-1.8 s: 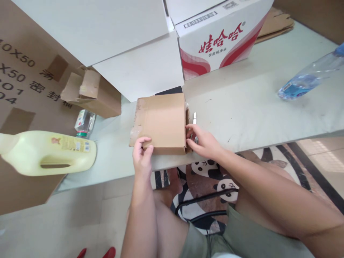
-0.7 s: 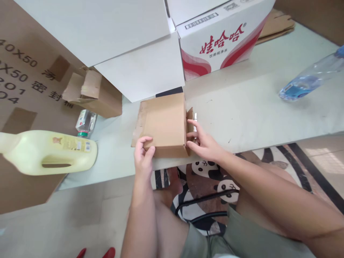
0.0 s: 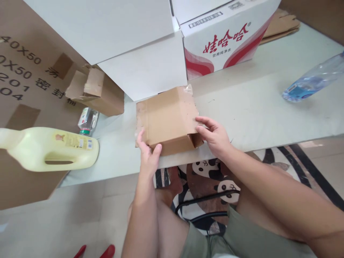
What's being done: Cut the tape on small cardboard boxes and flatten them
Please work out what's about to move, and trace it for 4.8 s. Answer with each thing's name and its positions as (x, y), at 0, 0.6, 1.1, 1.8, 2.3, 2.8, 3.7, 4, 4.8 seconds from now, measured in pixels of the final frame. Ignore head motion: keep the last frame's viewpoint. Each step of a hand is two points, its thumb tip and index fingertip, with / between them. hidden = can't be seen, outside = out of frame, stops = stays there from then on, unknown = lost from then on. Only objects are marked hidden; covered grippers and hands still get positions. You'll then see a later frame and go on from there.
small brown cardboard box: (167, 120) (176, 118) (175, 121) (156, 129) (309, 27) (290, 29) stops
small brown cardboard box: (98, 92) (98, 92) (98, 92) (98, 92) (98, 92) (98, 92) (98, 92) (100, 107) (170, 131)
left hand: (158, 143)/(141, 131) (157, 144)/(147, 137) (138, 141)/(130, 136) (112, 141)/(126, 140) (119, 136)/(128, 132) (123, 133)/(131, 130) (82, 159)/(82, 159) (77, 159)/(81, 160) (104, 141)/(115, 135)
right hand: (195, 127)/(193, 119) (194, 140)/(192, 119) (204, 122)/(199, 118) (206, 121)/(204, 113) outside outside (103, 121)/(98, 118) (89, 125)/(86, 125) (177, 129)/(181, 111)

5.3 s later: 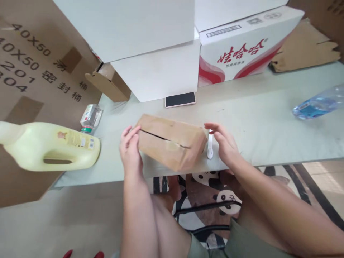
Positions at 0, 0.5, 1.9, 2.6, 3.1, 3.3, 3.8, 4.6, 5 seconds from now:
small brown cardboard box: (171, 142) (175, 130) (171, 124) (173, 127) (170, 129) (172, 128) (173, 126) (172, 126) (170, 126)
white utility knife: (210, 145) (210, 145) (237, 146) (228, 149) (229, 146) (230, 148) (231, 147) (229, 148) (228, 146)
right hand: (213, 133)/(203, 126) (199, 154)/(192, 129) (228, 139)/(218, 136) (215, 145)/(207, 135) (215, 142)/(205, 135) (218, 144)/(207, 135) (221, 140)/(210, 131) (216, 143)/(206, 136) (215, 141)/(201, 134)

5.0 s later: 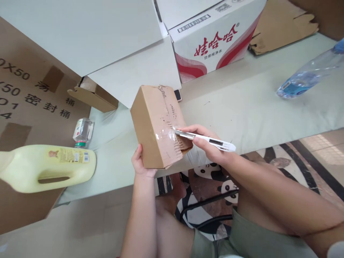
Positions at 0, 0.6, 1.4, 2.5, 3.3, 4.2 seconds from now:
small brown cardboard box: (160, 128) (159, 128) (143, 126) (158, 124) stops
white utility knife: (206, 140) (206, 140) (230, 124) (213, 136) (213, 136) hidden
left hand: (141, 142)/(150, 137) (141, 144)/(149, 139) (129, 143)/(141, 135) (132, 145)/(148, 140) (133, 144)/(140, 141) (143, 145)/(138, 139)
right hand: (192, 139)/(180, 133) (192, 140)/(181, 136) (213, 123)/(209, 122) (185, 147)/(186, 137) (185, 143)/(184, 133) (184, 137)/(191, 123)

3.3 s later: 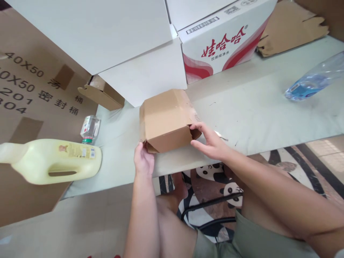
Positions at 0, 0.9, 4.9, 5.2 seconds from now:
small brown cardboard box: (168, 120) (167, 122) (164, 141) (164, 146)
left hand: (140, 141)/(146, 138) (149, 142)/(144, 136) unknown
right hand: (191, 141)/(191, 132) (190, 135)/(197, 122) (205, 120)/(202, 113) (203, 131)/(197, 123)

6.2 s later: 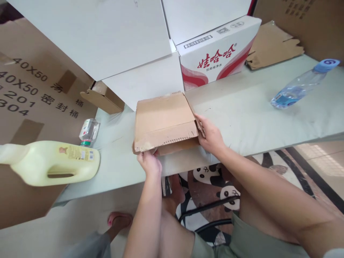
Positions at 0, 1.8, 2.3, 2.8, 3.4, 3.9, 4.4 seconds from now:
small brown cardboard box: (166, 124) (182, 137) (204, 106) (234, 66) stops
small brown cardboard box: (103, 98) (103, 98) (103, 98) (103, 98) (103, 98) (100, 114) (158, 144)
left hand: (147, 142)/(143, 139) (142, 144)/(146, 136) (146, 143)/(152, 140) (135, 147)/(139, 146) (106, 160)/(108, 165) (105, 159)/(105, 163) (101, 163)/(106, 149)
right hand: (198, 132)/(192, 115) (219, 130)/(221, 134) unknown

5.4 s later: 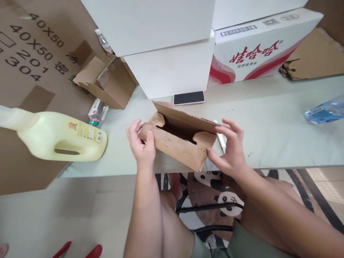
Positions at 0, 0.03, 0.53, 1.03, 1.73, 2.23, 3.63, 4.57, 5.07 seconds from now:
small brown cardboard box: (180, 136) (181, 136) (169, 140) (182, 128) (185, 148) (202, 155) (213, 166) (216, 165) hidden
white utility knife: (221, 140) (221, 140) (221, 140) (221, 140) (219, 127) (242, 107) (224, 148) (282, 143) (212, 131)
left hand: (150, 131)/(140, 120) (150, 131)/(142, 120) (133, 134)/(139, 127) unknown
right hand: (208, 147)/(209, 130) (208, 148)/(210, 129) (209, 141)/(204, 127) (205, 155)/(205, 126) (215, 132)/(211, 130) (231, 117)/(235, 103) (208, 145)/(204, 147) (279, 128)/(271, 141) (213, 142)/(207, 129)

